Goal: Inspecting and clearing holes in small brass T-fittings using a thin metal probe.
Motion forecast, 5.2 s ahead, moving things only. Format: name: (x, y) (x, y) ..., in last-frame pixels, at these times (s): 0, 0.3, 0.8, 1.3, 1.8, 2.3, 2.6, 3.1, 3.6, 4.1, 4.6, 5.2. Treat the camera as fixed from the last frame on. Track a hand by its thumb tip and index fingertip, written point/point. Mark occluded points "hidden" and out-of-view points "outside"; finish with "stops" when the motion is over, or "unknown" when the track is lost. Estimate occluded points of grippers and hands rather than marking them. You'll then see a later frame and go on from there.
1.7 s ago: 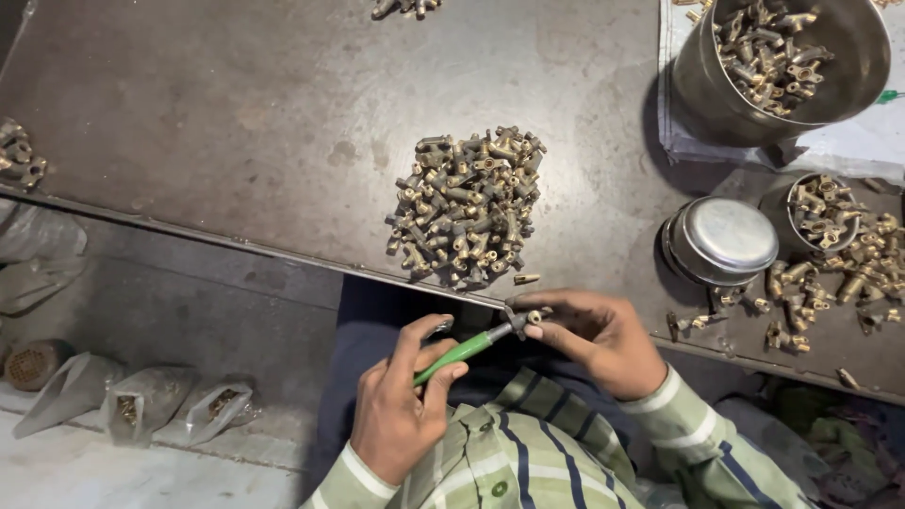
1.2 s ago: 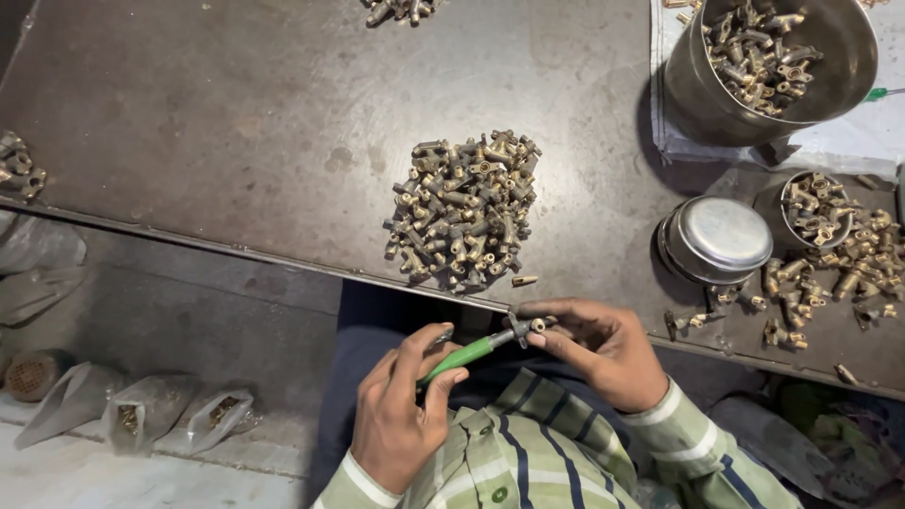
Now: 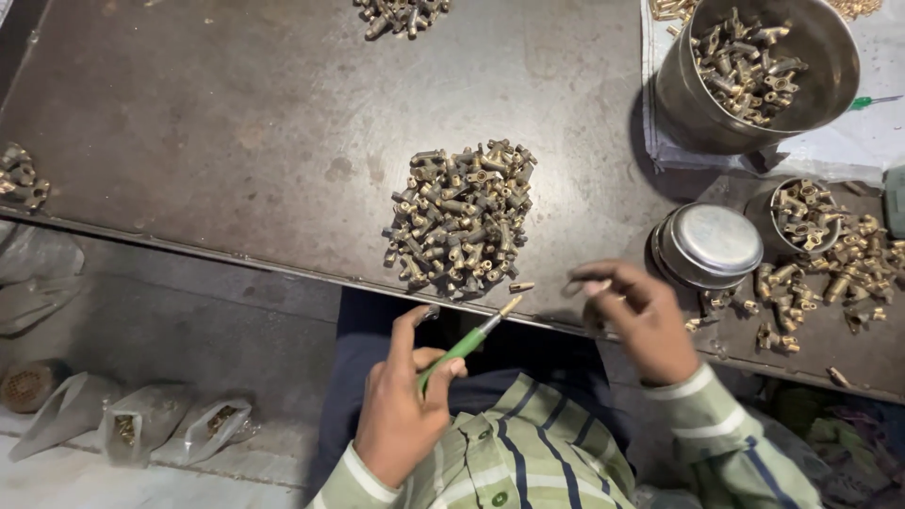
green-handled metal probe: (464, 346) (476, 340) (471, 328) (412, 326) (374, 323) (377, 338) (399, 321) (490, 314) (495, 354) (504, 363) (488, 382) (471, 368)
brass T-fitting: (588, 293) (577, 298) (563, 291) (549, 288) stops
brass T-fitting: hidden hidden hidden hidden hidden (515, 229) (536, 243) (557, 280) (556, 313) (541, 338) (533, 342) (514, 319)
left hand: (455, 360)/(432, 306) (466, 358)/(450, 298) (459, 348)/(442, 290) (403, 344)/(374, 291) (358, 344)/(335, 288) (366, 359)/(333, 303) (387, 340)/(347, 288) (477, 329)/(454, 271) (477, 376)/(460, 316) (463, 407)/(477, 337) (469, 399)/(454, 346) (454, 380)/(427, 334)
right hand: (594, 289)/(579, 274) (561, 299)/(554, 286) (560, 283)/(565, 269) (535, 250)/(541, 241) (540, 264)/(545, 254) (514, 226)/(523, 216) (558, 237)/(542, 224) (583, 289)/(560, 280) (564, 324)/(546, 300) (547, 348)/(526, 325) (544, 358)/(518, 332) (543, 315)/(538, 287)

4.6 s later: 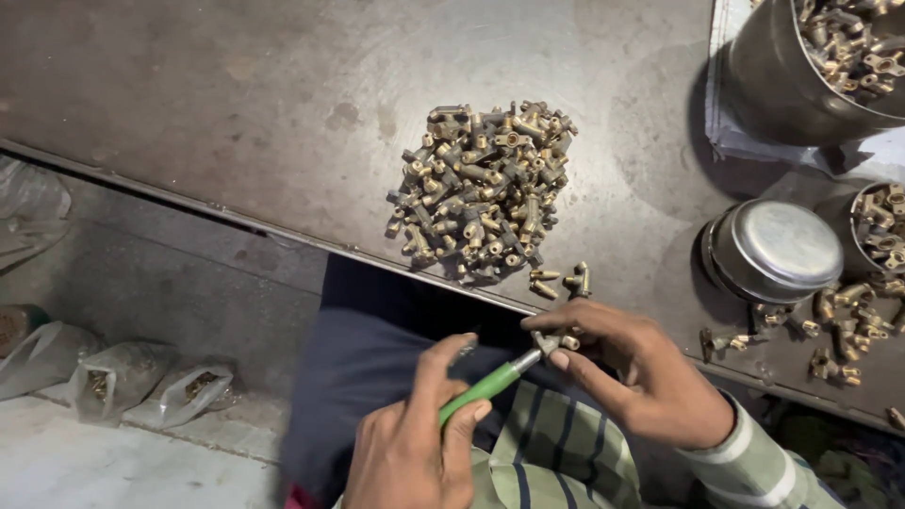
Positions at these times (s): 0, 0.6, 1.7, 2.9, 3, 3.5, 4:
green-handled metal probe: (492, 383) (473, 364) (340, 286) (507, 354) (510, 368) (495, 385) (500, 365)
brass T-fitting: (553, 344) (531, 313) (362, 218) (375, 208) stops
brass T-fitting: hidden hidden (557, 259) (571, 331) (578, 345) (558, 355) (564, 322)
left hand: (469, 401)/(456, 338) (452, 377)/(425, 320) (332, 321)/(280, 275) (492, 389)/(526, 329) (475, 398)/(497, 327) (472, 403)/(458, 343) (476, 378)/(466, 331)
right hand: (562, 362)/(533, 328) (565, 310)/(561, 277) (574, 276)/(568, 237) (582, 350)/(559, 309) (582, 358)/(558, 321) (578, 364)/(555, 319) (579, 330)/(573, 295)

